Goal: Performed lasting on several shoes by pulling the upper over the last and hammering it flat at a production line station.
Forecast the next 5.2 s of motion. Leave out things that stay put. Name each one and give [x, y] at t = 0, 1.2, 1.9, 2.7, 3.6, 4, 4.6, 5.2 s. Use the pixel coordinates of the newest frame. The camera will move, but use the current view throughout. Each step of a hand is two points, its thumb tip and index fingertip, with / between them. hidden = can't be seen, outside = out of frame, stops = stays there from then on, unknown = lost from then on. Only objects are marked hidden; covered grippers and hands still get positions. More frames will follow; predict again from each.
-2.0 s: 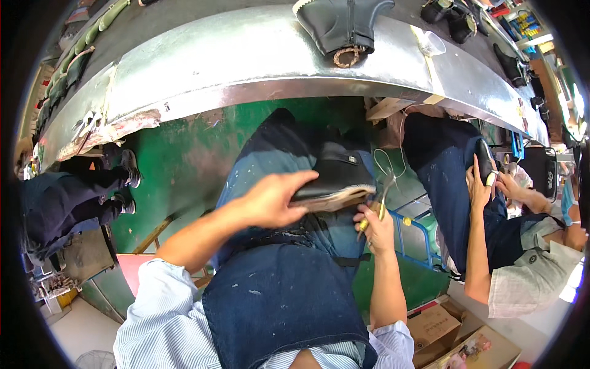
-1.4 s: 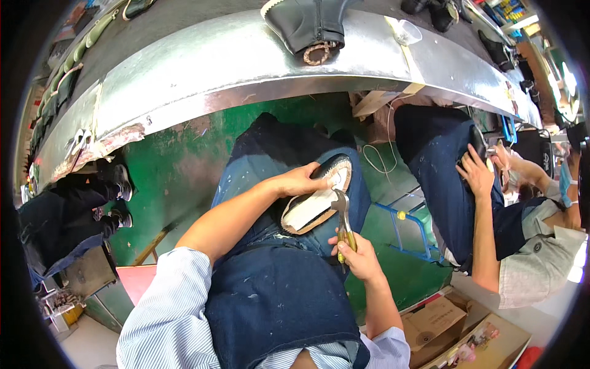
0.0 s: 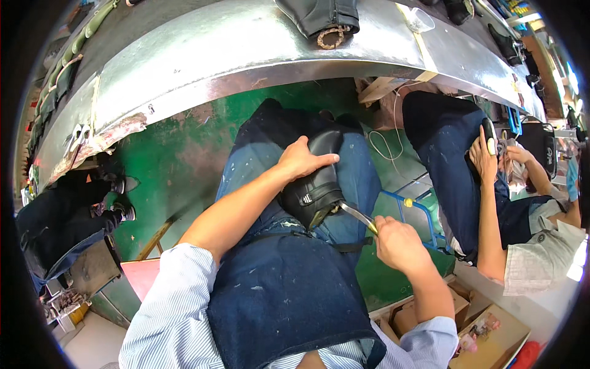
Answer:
black ankle boot with buckle strap: [315, 183] [344, 192] [318, 179] [325, 168] [334, 166] [330, 168] [329, 173] [324, 173]
yellow-handled lasting pliers: [363, 220] [401, 168] [353, 164] [346, 209] [359, 201] [346, 195] [348, 202] [368, 166]
left hand: [333, 158]/[306, 146] [301, 219]/[316, 163] [300, 183]/[310, 176] [317, 214]/[305, 165] [324, 215]/[313, 167] [318, 216]/[305, 171] [310, 166]/[311, 159] [323, 180]/[328, 156]
right hand: [381, 237]/[382, 229] [385, 197]/[371, 173] [335, 189]/[340, 178] [364, 220]/[357, 201] [367, 223]/[368, 201] [358, 213]/[364, 206] [356, 224]/[358, 202] [364, 184]/[365, 185]

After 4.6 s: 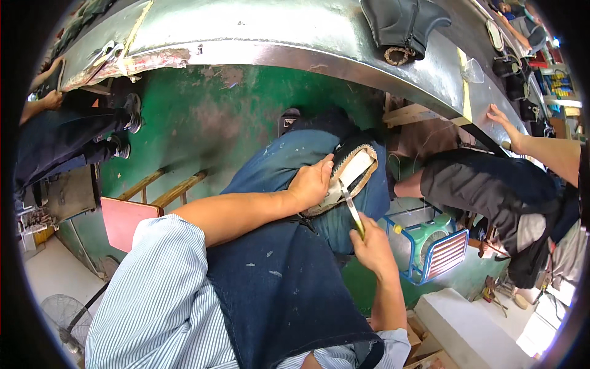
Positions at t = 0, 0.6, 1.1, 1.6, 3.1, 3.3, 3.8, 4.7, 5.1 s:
black ankle boot with buckle strap: [344, 175] [341, 174] [337, 176] [339, 174] [323, 157] [350, 160] [335, 188] [346, 183] [355, 181]
yellow-handled lasting pliers: [352, 208] [381, 182] [357, 180] [340, 197] [362, 203] [373, 224] [353, 217] [361, 209] [359, 206]
left hand: [330, 163]/[330, 156] [337, 180]/[349, 159] [311, 189]/[309, 168] [316, 195]/[314, 165] [296, 172]/[311, 138] [368, 157]/[368, 129] [329, 164]/[332, 165] [348, 192]/[346, 152] [349, 190]/[365, 162]
right hand: [353, 232]/[360, 212] [373, 197]/[372, 199] [354, 198]/[352, 203] [338, 208]/[342, 209] [353, 215]/[348, 212] [362, 237]/[361, 226] [351, 242]/[357, 222] [356, 229]/[358, 216] [349, 215]/[343, 213]

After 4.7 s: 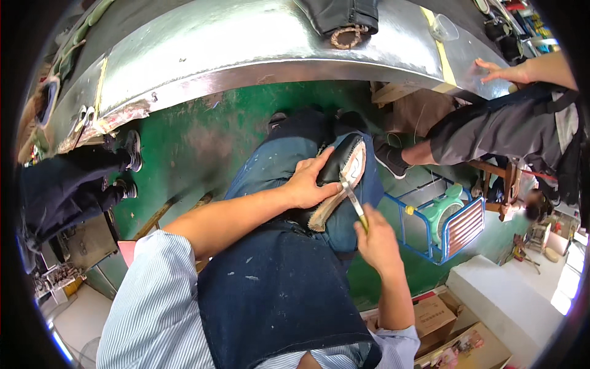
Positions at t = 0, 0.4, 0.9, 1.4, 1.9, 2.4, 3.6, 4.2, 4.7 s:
black ankle boot with buckle strap: [336, 181] [343, 178] [341, 182] [340, 184] [334, 177] [212, 42] outside stops
black ankle boot with side zipper: [341, 16] [341, 16] [341, 16] [341, 16] [341, 16] [341, 16] [392, 65] [329, 182] [310, 184]
yellow-handled lasting pliers: [356, 205] [356, 201] [378, 185] [355, 204] [361, 220] [359, 214] [380, 204] [361, 191] [355, 220]
left hand: [339, 190]/[330, 149] [339, 188]/[348, 156] [342, 190]/[357, 170] [335, 197]/[325, 154] [341, 188]/[334, 152] [211, 23]/[215, 5] [422, 126]/[447, 106] [330, 145]/[325, 122] [318, 181]/[327, 137]
right hand: [354, 226]/[355, 212] [345, 213]/[341, 210] [374, 183]/[371, 198] [351, 216]/[354, 215] [353, 232]/[347, 232] [362, 218]/[347, 223] [381, 206]/[363, 201] [336, 204]/[346, 178] [346, 228]/[345, 218]

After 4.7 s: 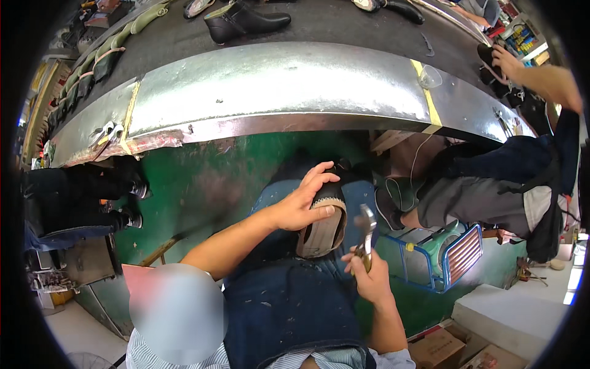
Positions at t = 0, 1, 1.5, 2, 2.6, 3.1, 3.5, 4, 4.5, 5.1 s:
black ankle boot with side zipper: [324, 218] [313, 210] [346, 224] [326, 216] [341, 221] [344, 224] [346, 221] [344, 207] [338, 228] [333, 225]
yellow-handled lasting pliers: [366, 238] [343, 239] [334, 269] stops
left hand: [331, 215]/[338, 177] [307, 192]/[314, 168] [339, 270]/[350, 197] [313, 180]/[328, 190] [342, 184]/[356, 197] [347, 181]/[359, 197] [349, 180]/[361, 195] [340, 167]/[360, 187] [341, 248]/[336, 210] [333, 222]/[323, 213]
right hand: [355, 256]/[354, 248] [345, 256]/[348, 235] [378, 198]/[347, 188] [345, 190]/[328, 189] [365, 199]/[349, 196] [319, 253]/[363, 207] [321, 243]/[364, 211] [320, 233]/[360, 199] [353, 210]/[353, 206] [345, 221]/[350, 215]

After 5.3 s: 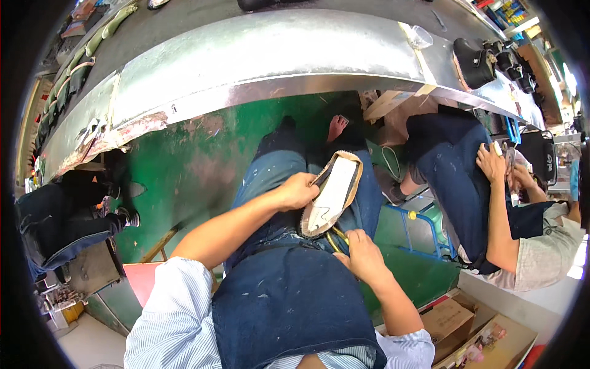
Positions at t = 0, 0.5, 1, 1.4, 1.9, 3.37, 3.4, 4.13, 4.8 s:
black ankle boot with side zipper: [332, 194] [337, 194] [330, 205] [323, 208] [334, 183] [329, 187] [332, 188] [332, 192] [332, 194]
yellow-handled lasting pliers: [336, 240] [352, 245] [388, 236] [370, 235] [387, 231] [336, 219] [341, 220] [367, 195] [379, 155]
left hand: [317, 191]/[321, 192] [328, 221]/[319, 178] [311, 220]/[321, 186] [308, 222]/[317, 187] [329, 191]/[324, 183] [312, 181]/[313, 176] [313, 182]/[313, 175] [329, 201]/[336, 178] [328, 207]/[337, 187]
right hand: [335, 256]/[348, 234] [363, 275]/[368, 252] [382, 250]/[378, 240] [373, 262]/[367, 252] [385, 263]/[377, 253] [343, 241]/[345, 228] [348, 244]/[348, 231] [374, 213]/[376, 213] [382, 171]/[372, 180]

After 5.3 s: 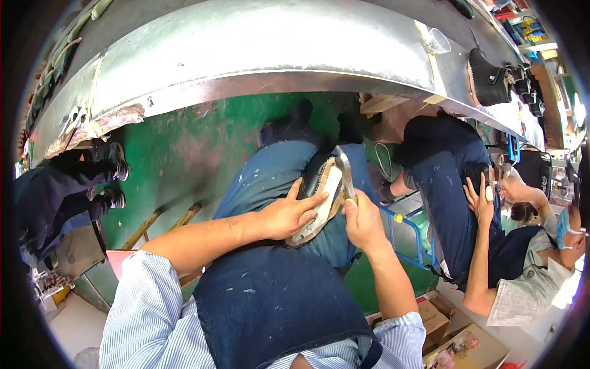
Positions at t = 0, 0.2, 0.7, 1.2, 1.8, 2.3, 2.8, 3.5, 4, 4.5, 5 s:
black ankle boot with side zipper: [319, 197] [320, 200] [320, 202] [319, 195] [321, 196] [330, 203] [330, 200] [331, 195] stops
yellow-handled lasting pliers: [348, 180] [341, 185] [334, 220] [353, 230] [350, 235] [348, 234] [356, 232] [340, 227] [350, 200] [344, 212] [358, 175]
left hand: [312, 217]/[323, 196] [310, 219]/[324, 199] [301, 223]/[296, 190] [294, 228]/[305, 183] [308, 171]/[322, 182] [314, 193]/[320, 180] unknown
right hand: [348, 198]/[347, 197] [339, 206]/[343, 210] [332, 237]/[334, 236] [354, 242]/[340, 242] [344, 262]/[344, 252] [354, 258]/[359, 233] [365, 257]/[367, 232] [333, 242]/[336, 233] [350, 220]/[351, 216] [342, 227]/[334, 224] [359, 189]/[358, 203]

